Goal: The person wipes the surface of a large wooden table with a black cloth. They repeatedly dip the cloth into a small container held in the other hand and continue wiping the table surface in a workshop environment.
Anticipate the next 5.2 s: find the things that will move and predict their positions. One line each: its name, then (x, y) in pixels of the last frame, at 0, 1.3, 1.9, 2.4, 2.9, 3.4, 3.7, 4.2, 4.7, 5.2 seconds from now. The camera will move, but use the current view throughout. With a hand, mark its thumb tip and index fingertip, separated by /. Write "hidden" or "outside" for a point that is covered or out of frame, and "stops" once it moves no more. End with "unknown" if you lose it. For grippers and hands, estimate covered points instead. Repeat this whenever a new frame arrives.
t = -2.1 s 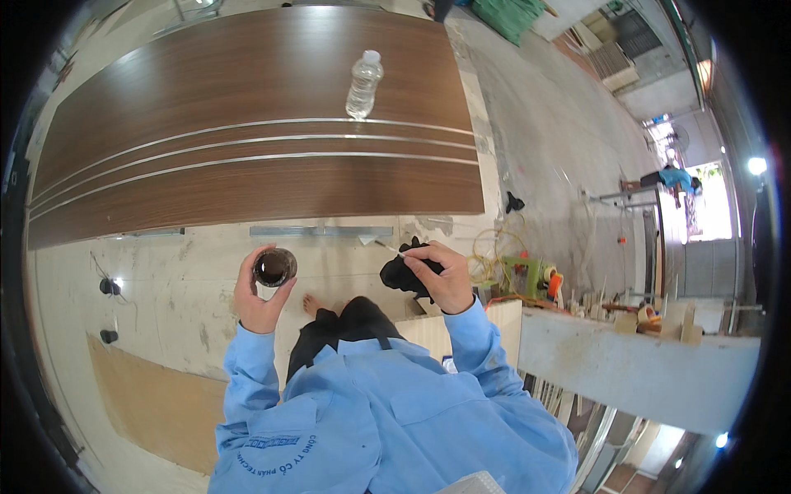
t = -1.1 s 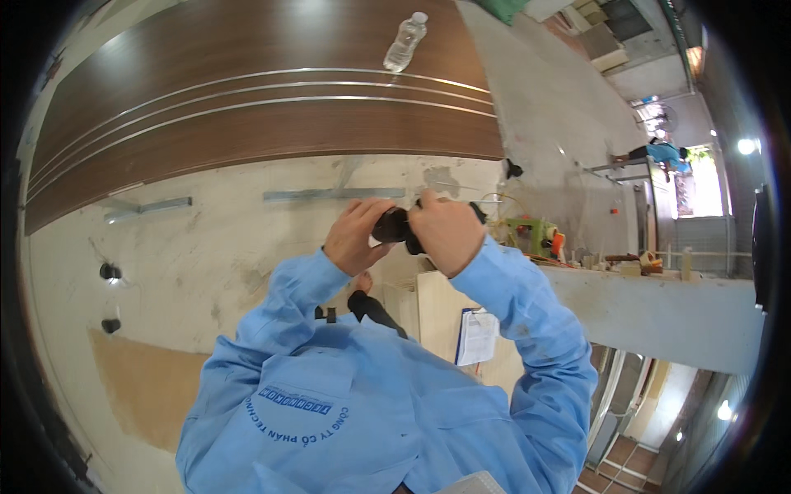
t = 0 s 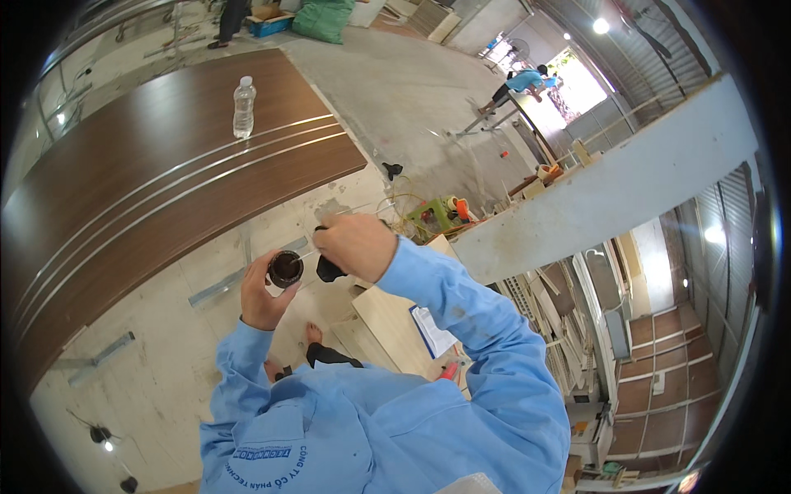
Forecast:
small clear cup of dark stain: (284, 268) (293, 262) (281, 263) (305, 278) (323, 275) (322, 276) (321, 280) (320, 281) (309, 285) (303, 290)
black cloth: (329, 263) (346, 254) (350, 264) (358, 199) (354, 195) (351, 197) (345, 200) (342, 199) (327, 213) (315, 220)
cotton swab: (303, 256) (324, 243) (341, 246) (364, 180) (358, 178) (357, 180) (349, 184) (344, 184) (325, 191) (317, 198)
left hand: (296, 283)/(281, 250) (305, 278)/(287, 244) (295, 275)/(274, 247) (318, 288)/(298, 262) (336, 286)/(317, 260) (334, 286)/(316, 261) (332, 290)/(315, 264) (332, 291)/(313, 265) (323, 295)/(302, 270) (316, 299)/(295, 275)
right hand: (332, 254)/(332, 248) (348, 241)/(346, 237) (356, 248)/(355, 244) (367, 189)/(366, 190) (362, 184)/(360, 185) (360, 185)/(359, 185) (356, 188)/(355, 187) (345, 194)/(344, 193) (335, 199)/(333, 198) (327, 205)/(326, 203)

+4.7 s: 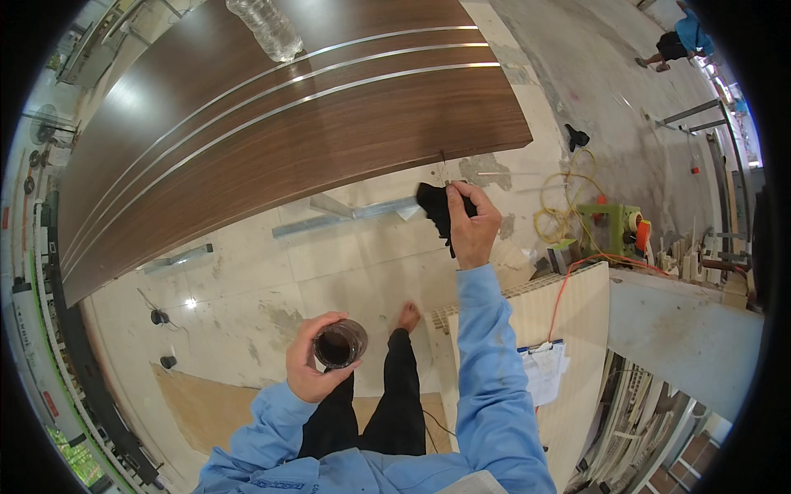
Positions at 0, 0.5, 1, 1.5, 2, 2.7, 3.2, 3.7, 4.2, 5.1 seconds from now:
small clear cup of dark stain: (339, 343) (327, 346) (308, 346) (294, 345) (283, 346) (256, 335) (265, 353) (251, 362) (238, 364) (233, 367)
black cloth: (438, 207) (410, 217) (435, 202) (403, 217) (344, 229) (323, 248) (350, 252) (347, 226) (361, 224) (321, 238)
cotton swab: (445, 168) (424, 178) (453, 168) (410, 177) (372, 194) (320, 219) (358, 220) (362, 190) (368, 190) (327, 196)
left hand: (357, 361)/(336, 317) (345, 362)/(322, 320) (325, 360)/(300, 320) (313, 362)/(287, 320) (301, 363)/(273, 322) (273, 349)/(249, 309) (284, 369)/(256, 333) (269, 375)/(242, 339) (257, 377)/(231, 342) (250, 380)/(224, 347)
right hand: (458, 187)/(458, 184) (439, 196)/(439, 191) (447, 192)/(448, 186) (404, 202)/(405, 197) (353, 220)/(354, 215) (333, 242)/(336, 233) (361, 242)/(365, 237) (356, 208)/(359, 204) (365, 206)/(367, 204) (324, 217)/(325, 215)

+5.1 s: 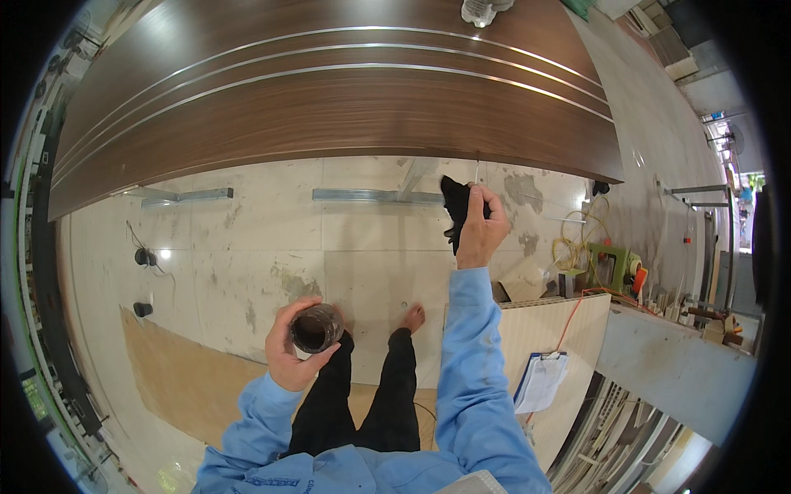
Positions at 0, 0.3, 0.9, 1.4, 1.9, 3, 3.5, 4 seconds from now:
small clear cup of dark stain: (315, 329) (308, 329) (294, 329) (306, 326) (328, 321) (409, 305) (427, 302) (435, 303)
black cloth: (456, 204) (396, 205) (413, 201) (457, 204) (509, 202) (565, 203) (564, 208) (580, 206)
cotton swab: (477, 168) (422, 169) (436, 168) (471, 171) (523, 177) (578, 188) (579, 188) (602, 194)
right hand: (471, 186)/(466, 184) (428, 185)/(427, 185) (430, 182)/(428, 180) (467, 185)/(465, 184) (522, 191)/(518, 190) (579, 199)/(574, 197) (587, 200)/(583, 198) (604, 205)/(600, 203)

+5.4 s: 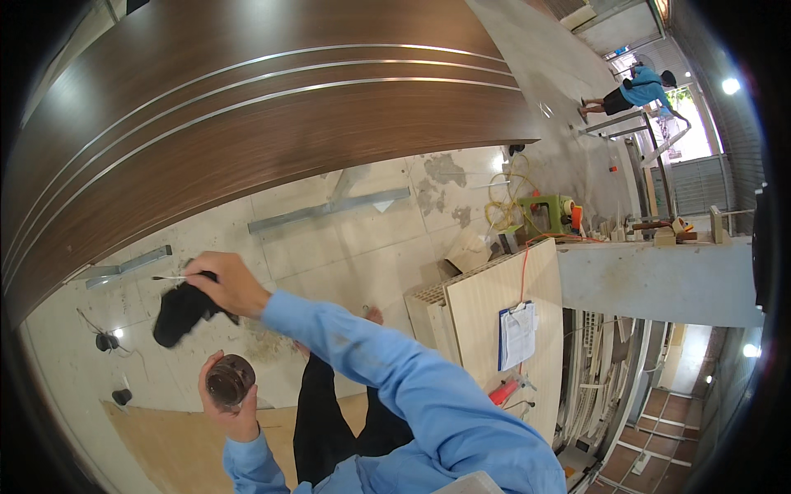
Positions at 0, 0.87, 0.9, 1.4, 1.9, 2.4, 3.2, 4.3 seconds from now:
small clear cup of dark stain: (230, 380) (229, 319) (225, 316) (185, 330) (176, 332) (206, 329) (211, 363) (204, 366)
black cloth: (185, 310) (273, 280) (260, 278) (195, 351) (179, 353) (229, 357) (335, 213) (322, 223)
cotton swab: (169, 278) (224, 326) (217, 322) (184, 331) (170, 335) (214, 332) (355, 168) (319, 177)
left hand: (253, 386)/(211, 357) (243, 332)/(212, 301) (238, 332)/(208, 300) (202, 342)/(167, 317) (192, 344)/(157, 318) (220, 337)/(187, 311) (229, 377)/(201, 343) (222, 379)/(195, 346)
right hand: (196, 279)/(196, 274) (253, 319)/(248, 319) (244, 320)/(239, 321) (192, 328)/(188, 323) (178, 334)/(175, 332) (231, 339)/(227, 335) (359, 189)/(361, 186) (330, 197)/(332, 193)

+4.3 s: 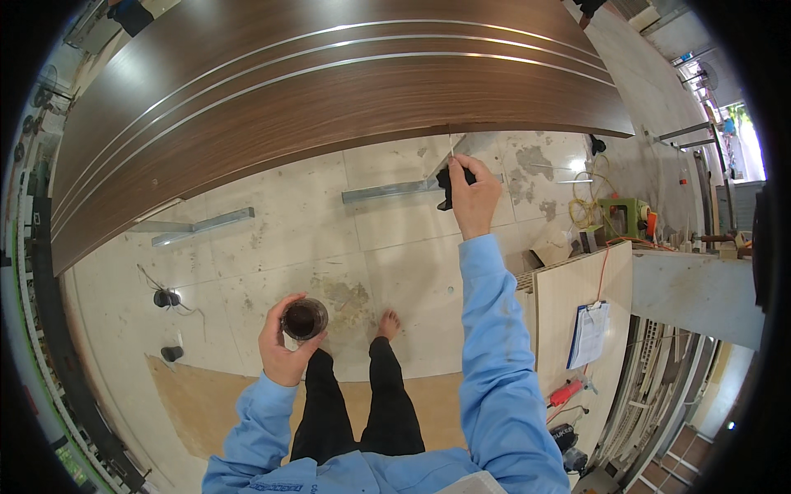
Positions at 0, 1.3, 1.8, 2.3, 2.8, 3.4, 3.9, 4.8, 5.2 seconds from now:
small clear cup of dark stain: (303, 319) (263, 335) (250, 335) (241, 338) (232, 342) (219, 348) (216, 351) stops
black cloth: (449, 185) (345, 206) (347, 207) (313, 215) (288, 226) (311, 220) (265, 225) (254, 229) (293, 224)
cotton swab: (450, 141) (345, 157) (344, 160) (303, 163) (274, 169) (331, 164) (290, 166) (277, 172) (306, 163)
left hand: (321, 334)/(297, 296) (283, 347)/(255, 314) (270, 349)/(241, 316) (261, 349)/(232, 318) (250, 353)/(221, 324) (239, 358)/(209, 330) (235, 362)/(204, 333) stops
right hand: (460, 160)/(460, 158) (356, 175)/(358, 171) (360, 177)/(362, 171) (318, 183)/(321, 179) (287, 194)/(288, 191) (330, 181)/(328, 179) (282, 189)/(284, 187) (269, 195)/(274, 192) (299, 186)/(300, 182)

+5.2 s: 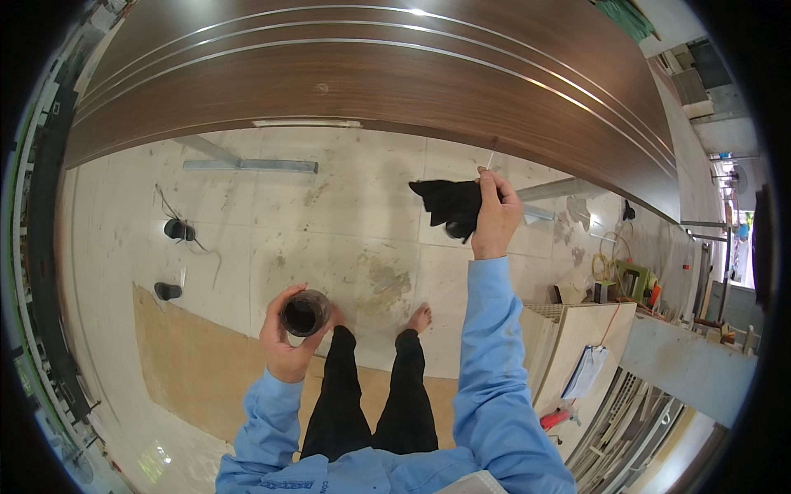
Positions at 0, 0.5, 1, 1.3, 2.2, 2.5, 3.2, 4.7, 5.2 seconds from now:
small clear cup of dark stain: (304, 314) (327, 311) (344, 308) (352, 307) (405, 298) (425, 295) (452, 295) (415, 306) (328, 315)
black cloth: (450, 204) (464, 205) (482, 207) (524, 205) (583, 217) (578, 229) (596, 208) (620, 206) (524, 174)
cotton swab: (491, 154) (482, 162) (502, 156) (552, 177) (605, 202) (607, 202) (609, 203) (646, 179) (542, 128)
left hand: (327, 331)/(296, 288) (349, 329)/(319, 283) (363, 327)/(337, 281) (370, 325)/(348, 281) (420, 315)/(402, 271) (438, 313)/(422, 268) (464, 313)/(452, 268) (431, 323)/(414, 280) (352, 328)/(322, 288)
right hand: (476, 172)/(472, 167) (491, 179)/(484, 174) (502, 181)/(499, 179) (549, 188)/(544, 187) (604, 209)/(599, 206) (610, 210)/(605, 208) (611, 211)/(606, 208) (639, 188)/(637, 188) (534, 147)/(534, 144)

